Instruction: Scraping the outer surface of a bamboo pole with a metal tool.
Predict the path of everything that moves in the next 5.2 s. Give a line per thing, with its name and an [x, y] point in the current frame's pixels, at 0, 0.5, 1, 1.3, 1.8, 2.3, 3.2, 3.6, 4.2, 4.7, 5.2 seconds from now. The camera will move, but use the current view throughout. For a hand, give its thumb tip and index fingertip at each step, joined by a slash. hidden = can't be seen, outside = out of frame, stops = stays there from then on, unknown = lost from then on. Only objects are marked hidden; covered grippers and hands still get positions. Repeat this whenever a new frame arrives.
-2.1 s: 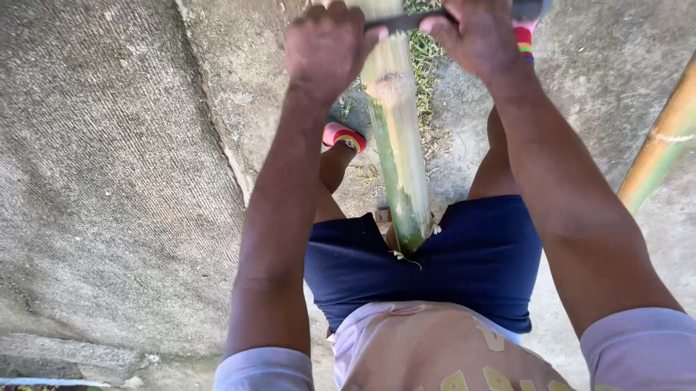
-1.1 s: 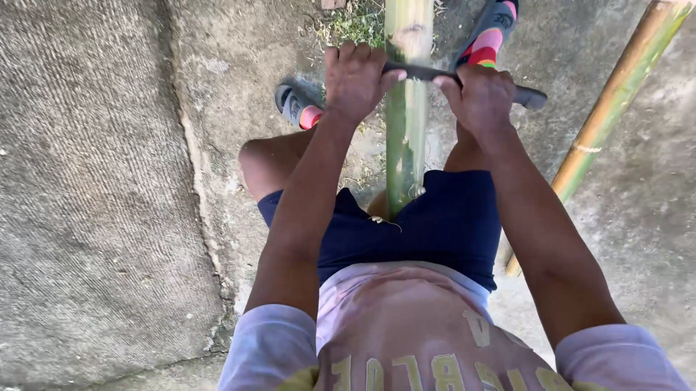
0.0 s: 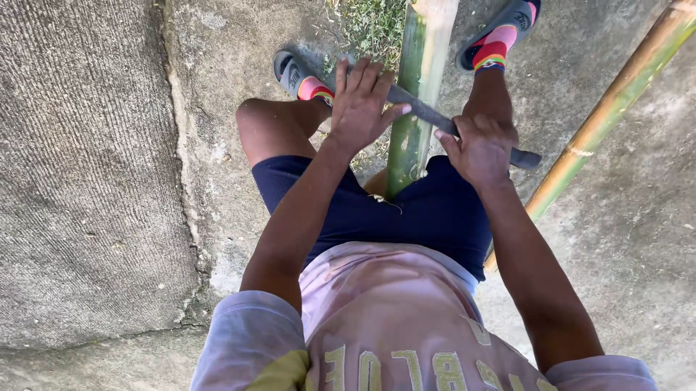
dark metal machete: [437, 119] [451, 160] [448, 157] [446, 142] [469, 46] [454, 143] [467, 133] [468, 69] [455, 135] [459, 91] [462, 86]
left hand: [411, 115]/[391, 76] [394, 117]/[377, 132] [387, 117]/[372, 131] [383, 106]/[369, 121] [386, 24]/[378, 30] [382, 112]/[374, 124] [385, 109]/[381, 112] [374, 42]/[372, 46] [378, 103]/[370, 116] [392, 62]/[373, 62] [380, 54]/[371, 69]
right hand: [439, 134]/[457, 124] [437, 165]/[462, 162] [435, 164]/[460, 159] [433, 151]/[459, 147] [467, 57]/[494, 37] [459, 148]/[495, 140] [472, 142]/[515, 138] [474, 83]/[522, 78] [461, 148]/[498, 142] [465, 103]/[508, 97] [465, 96]/[503, 89]

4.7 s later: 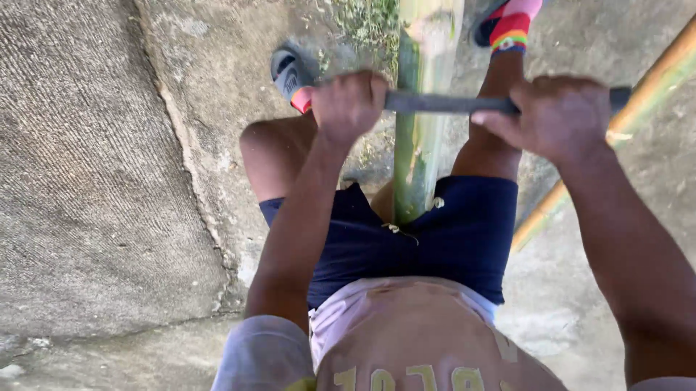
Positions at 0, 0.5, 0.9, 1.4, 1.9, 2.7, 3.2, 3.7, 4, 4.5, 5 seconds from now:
dark metal machete: [470, 104] [473, 98] [461, 50] [453, 104] [443, 150] [461, 79] [457, 125] [466, 30] [450, 117] [438, 97] [453, 41]
left hand: [389, 78]/[368, 79] [375, 68]/[367, 86] [360, 19]/[349, 43] [367, 61]/[354, 84] [372, 105]/[357, 123] [388, 28]/[368, 29] [385, 85]/[374, 104] outside [376, 75]/[363, 98] [379, 50]/[359, 65] outside/[358, 16]
right hand: [478, 118]/[531, 104] [477, 111]/[523, 96] [480, 83]/[523, 66] [467, 123]/[509, 121] [453, 161]/[487, 156] [467, 90]/[504, 84] [469, 138]/[506, 139] [485, 60]/[511, 51] [464, 132]/[495, 130] [454, 112]/[486, 111] [467, 70]/[505, 69]

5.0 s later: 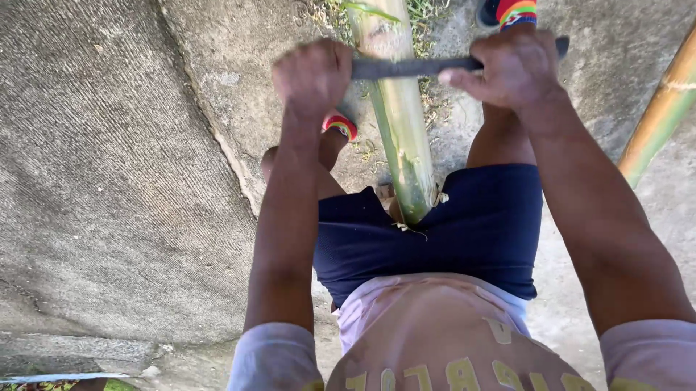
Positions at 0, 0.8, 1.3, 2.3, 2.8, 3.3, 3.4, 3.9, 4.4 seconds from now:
dark metal machete: [422, 66] [418, 84] [412, 67] [414, 101] [410, 69] [405, 33] [405, 26] [445, 3] outside
partly scraped green bamboo pole: [398, 102] [398, 102] [398, 102] [398, 102] [398, 102] [398, 102] [398, 102] [405, 79] [383, 89]
left hand: [336, 45]/[329, 69] [346, 42]/[335, 64] [347, 29]/[332, 55] [353, 53]/[337, 71] unknown
right hand: [444, 89]/[488, 75] [443, 95]/[481, 89] [435, 101]/[472, 100] [443, 102]/[478, 100] unknown

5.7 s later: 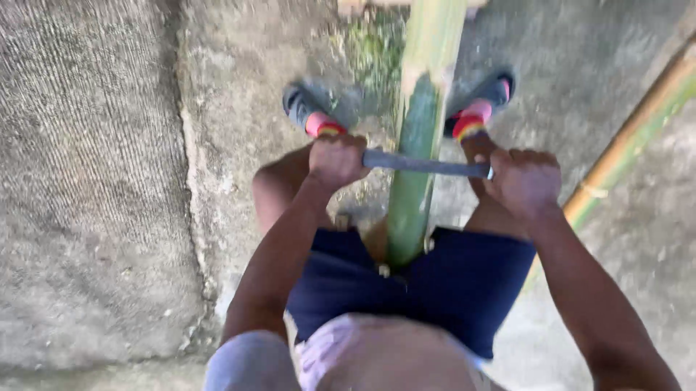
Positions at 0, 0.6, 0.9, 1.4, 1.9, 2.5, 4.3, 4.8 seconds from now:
dark metal machete: [433, 166] [434, 200] outside [430, 190] [445, 56] [451, 100] [472, 89] [455, 9]
left hand: [370, 145]/[359, 141] [366, 175]/[364, 174] unknown
right hand: [486, 159]/[505, 159] [489, 177]/[508, 189] [568, 9]/[577, 9] [482, 174]/[494, 182] [516, 76]/[523, 69] [520, 106]/[528, 105] [551, 81]/[566, 89] [556, 13]/[573, 4]

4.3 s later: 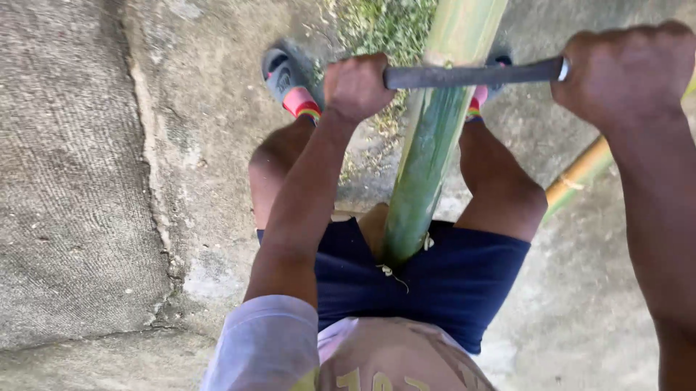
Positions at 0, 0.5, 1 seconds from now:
dark metal machete: [489, 74] outside [487, 26]
left hand: [389, 76]/[380, 75] outside [389, 19]/[380, 18]
right hand: [574, 75]/[589, 86] outside [565, 43]/[584, 35]

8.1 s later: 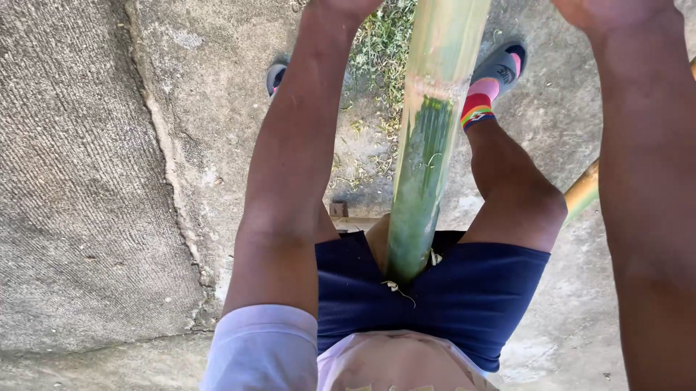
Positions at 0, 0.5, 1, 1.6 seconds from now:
dark metal machete: hidden [488, 37] [482, 23] [498, 49]
right hand: [508, 27]/[547, 41] [490, 62]/[538, 72] [492, 61]/[530, 54] [507, 57]/[533, 48]

